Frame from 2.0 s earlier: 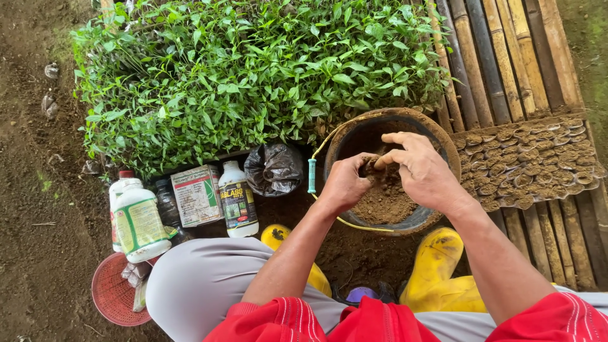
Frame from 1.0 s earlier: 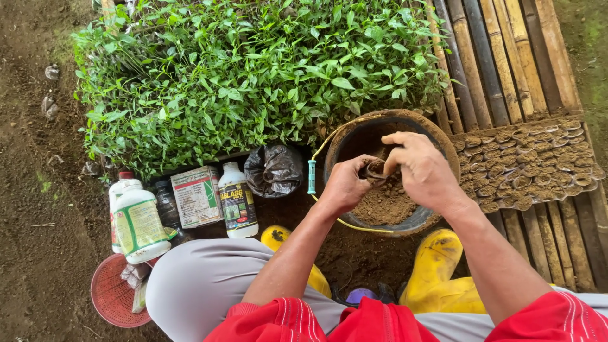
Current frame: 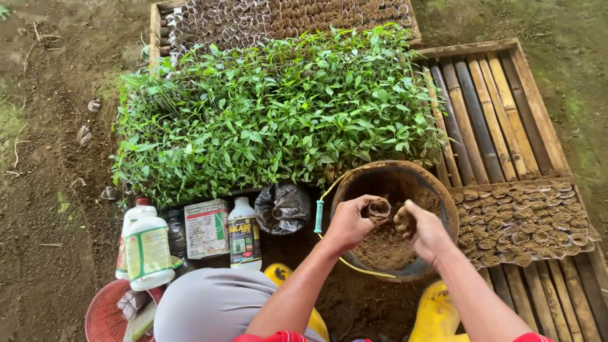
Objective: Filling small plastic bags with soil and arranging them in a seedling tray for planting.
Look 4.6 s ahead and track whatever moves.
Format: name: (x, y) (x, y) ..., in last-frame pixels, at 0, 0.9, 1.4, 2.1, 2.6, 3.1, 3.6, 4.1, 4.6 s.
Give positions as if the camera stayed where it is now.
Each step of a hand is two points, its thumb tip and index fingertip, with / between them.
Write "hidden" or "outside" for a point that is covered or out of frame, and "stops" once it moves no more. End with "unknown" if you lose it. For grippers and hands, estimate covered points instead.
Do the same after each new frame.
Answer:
small clear plastic seedling bag: (378, 210) (385, 221) (382, 212) (380, 216) (464, 211) (525, 278) (509, 274) (505, 269) (499, 269)
left hand: (391, 221)/(387, 203) (399, 232)/(397, 217) (393, 225)/(391, 204) (383, 229)/(383, 189) (391, 235)/(386, 190) (401, 235)/(399, 197) (400, 229)/(397, 196) stops
right hand: (405, 202)/(397, 213) (414, 180)/(408, 209) (409, 194)/(378, 198) (389, 231)/(380, 201) (463, 225)/(458, 216) (515, 281)/(519, 283) (503, 276)/(503, 283) (504, 276)/(497, 274) (502, 270)/(495, 273)

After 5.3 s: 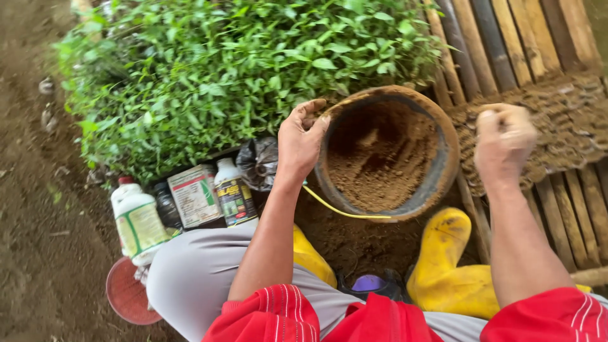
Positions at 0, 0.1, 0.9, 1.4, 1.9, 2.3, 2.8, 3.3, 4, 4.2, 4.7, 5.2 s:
small clear plastic seedling bag: hidden hidden hidden (292, 153) (356, 142) (358, 143) (358, 143) (358, 145) (338, 139) (349, 140) (366, 157) (365, 154)
left hand: (326, 116)/(326, 105) (302, 110)/(303, 106) (277, 183)/(272, 191) (285, 159)/(285, 167) (346, 134)/(350, 151) (349, 149)/(346, 141) (346, 142)/(347, 137) (348, 129)/(356, 136) (347, 154)/(345, 140) (352, 158)/(355, 143) (360, 171)/(366, 166) (365, 170)/(366, 167)
right hand: (491, 115)/(485, 112) (438, 131)/(434, 110) (386, 124)/(379, 114) (386, 127)/(379, 120) (360, 147)/(359, 150) (370, 143)/(366, 140) (373, 143)/(372, 141) (372, 145)/(369, 142) (357, 175)/(363, 155) (362, 182)/(367, 168) (402, 114)/(388, 119) (393, 142)/(366, 148)

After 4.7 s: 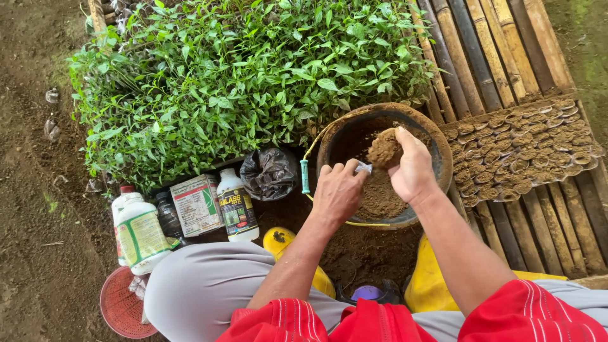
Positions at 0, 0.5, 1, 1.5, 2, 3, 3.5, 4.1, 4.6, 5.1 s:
left hand: (358, 182)/(363, 177) (362, 180)/(363, 177) (356, 179)/(363, 168) (354, 181)/(363, 172) (354, 182)/(360, 176) (374, 181)/(371, 161) (376, 181)/(374, 161) (372, 178)/(370, 160) (377, 182)/(377, 162) (379, 190)/(381, 168)
right hand: (396, 128)/(384, 132) (388, 154)/(364, 159) (391, 168)/(393, 160) (375, 178)/(378, 170) (386, 170)/(363, 159) (363, 174)/(362, 161) (390, 170)/(358, 167) (374, 183)/(374, 166) (366, 180)/(370, 184) (426, 117)/(416, 143)

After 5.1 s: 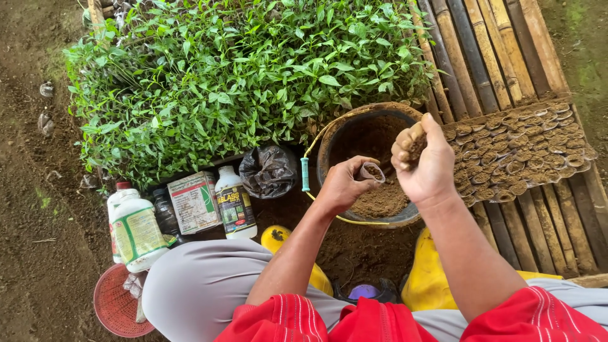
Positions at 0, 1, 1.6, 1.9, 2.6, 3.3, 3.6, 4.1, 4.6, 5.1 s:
small clear plastic seedling bag: (371, 173) (375, 175) (370, 160) (367, 157) (369, 160) (366, 158) (370, 161) (365, 166) (487, 137) (496, 215)
left hand: (379, 188)/(381, 165) (383, 190)/(384, 177) (381, 175)/(380, 155) (380, 171)/(377, 152) (381, 173)/(377, 153) (381, 170)/(378, 150) (383, 172)/(380, 151) (365, 182)/(365, 135) (379, 176)/(371, 135) (399, 177)/(392, 139)
right hand: (428, 115)/(417, 140) (408, 125)/(396, 154) (406, 160)/(376, 160) (399, 166)/(374, 163) (399, 160)/(369, 154) (391, 164)/(358, 156) (393, 161)/(361, 154) (367, 179)/(367, 157) (479, 149)/(479, 144) (494, 219)/(499, 226)

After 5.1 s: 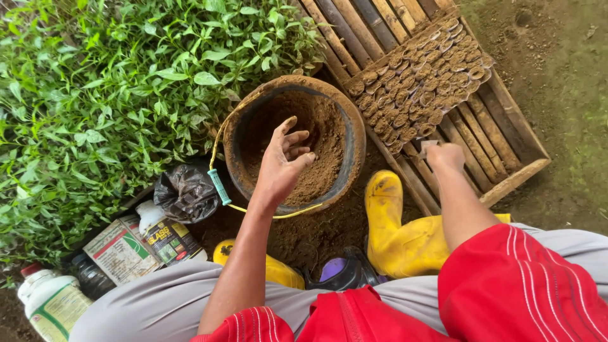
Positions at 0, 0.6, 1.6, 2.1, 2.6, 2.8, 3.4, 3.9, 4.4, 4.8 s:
small clear plastic seedling bags: hidden hidden hidden hidden hidden hidden (250, 152) (279, 148) (280, 152) (272, 143)
left hand: (311, 157)/(293, 118) (304, 158)/(288, 123) (265, 133)/(267, 134) (166, 179)/(174, 182) (210, 189)/(209, 198) (203, 196)/(212, 201) (238, 166)/(242, 158) (258, 152)/(255, 139) (274, 151)/(275, 149) (259, 146)/(264, 148)
right hand: (428, 151)/(434, 157) (419, 147)/(422, 153) (413, 89)/(409, 78) (297, 142)/(295, 136) (286, 138)/(283, 135) (292, 137)/(288, 133) (288, 135)/(279, 139) (285, 141)/(282, 141) (281, 130)/(278, 147) (292, 133)/(281, 136)

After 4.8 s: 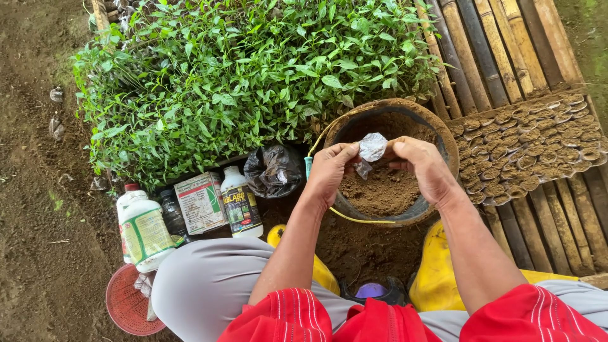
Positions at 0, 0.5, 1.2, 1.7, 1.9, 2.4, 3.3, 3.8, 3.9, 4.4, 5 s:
left hand: (358, 148)/(360, 151) (374, 158)/(370, 140) (372, 150)/(372, 145) (369, 146)/(372, 146) (376, 150)/(377, 147) (374, 151)/(375, 139) (365, 144)/(370, 141) (361, 140)/(369, 145) (364, 140)/(372, 147) (371, 149)/(368, 146) (369, 160)/(364, 148)
right hand: (395, 146)/(382, 146) (380, 150)/(385, 150) (395, 139)/(386, 133) (383, 140)/(382, 140) (382, 142)/(380, 142) (387, 143)/(387, 143) (390, 145)/(389, 145) (384, 145)/(383, 146) (382, 147)/(381, 148) (396, 164)/(408, 153) (360, 196)/(384, 188)

